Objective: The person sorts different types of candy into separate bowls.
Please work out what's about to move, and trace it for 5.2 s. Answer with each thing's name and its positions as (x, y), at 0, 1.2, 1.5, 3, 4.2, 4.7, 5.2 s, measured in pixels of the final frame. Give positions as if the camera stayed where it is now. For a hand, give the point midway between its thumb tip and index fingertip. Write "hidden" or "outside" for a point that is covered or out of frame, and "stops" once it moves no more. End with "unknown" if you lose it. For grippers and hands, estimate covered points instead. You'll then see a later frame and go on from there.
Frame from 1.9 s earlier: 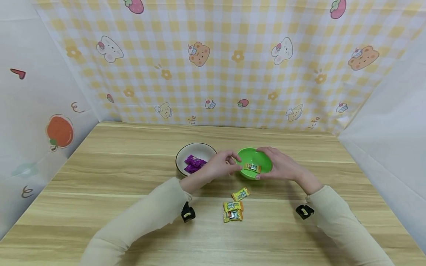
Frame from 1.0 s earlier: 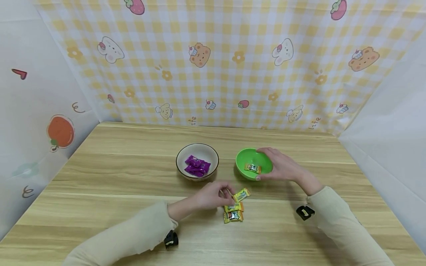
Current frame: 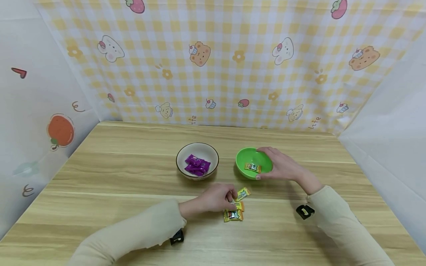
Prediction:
yellow wrapped candy: (236, 206) (231, 199) (229, 189) (244, 156) (256, 170) stops
left hand: (234, 206) (230, 204) (230, 193) (244, 157) (238, 189) (233, 211) (234, 217)

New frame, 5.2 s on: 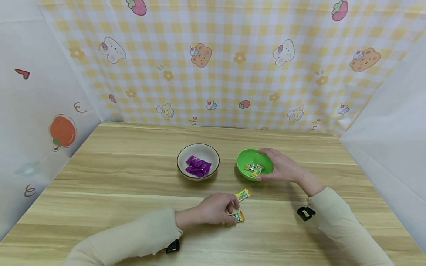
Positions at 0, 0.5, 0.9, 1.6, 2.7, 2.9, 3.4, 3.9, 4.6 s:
yellow-orange wrapped candy: (235, 218) (234, 218) (233, 216) (230, 197) (238, 159) (240, 157) (246, 169) stops
left hand: (235, 218) (233, 221) (232, 220) (230, 200) (238, 161) (240, 159) (245, 157) (244, 165) (240, 186)

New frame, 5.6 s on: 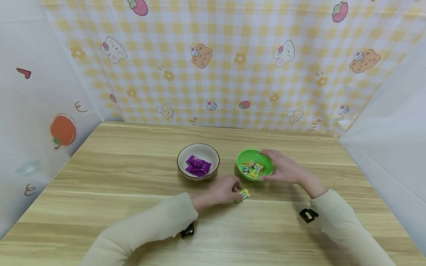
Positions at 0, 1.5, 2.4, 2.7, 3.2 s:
yellow wrapped candy: (242, 195) (240, 191) (244, 163) (248, 161) (251, 168)
left hand: (240, 195) (235, 191) (238, 161) (243, 159) unknown

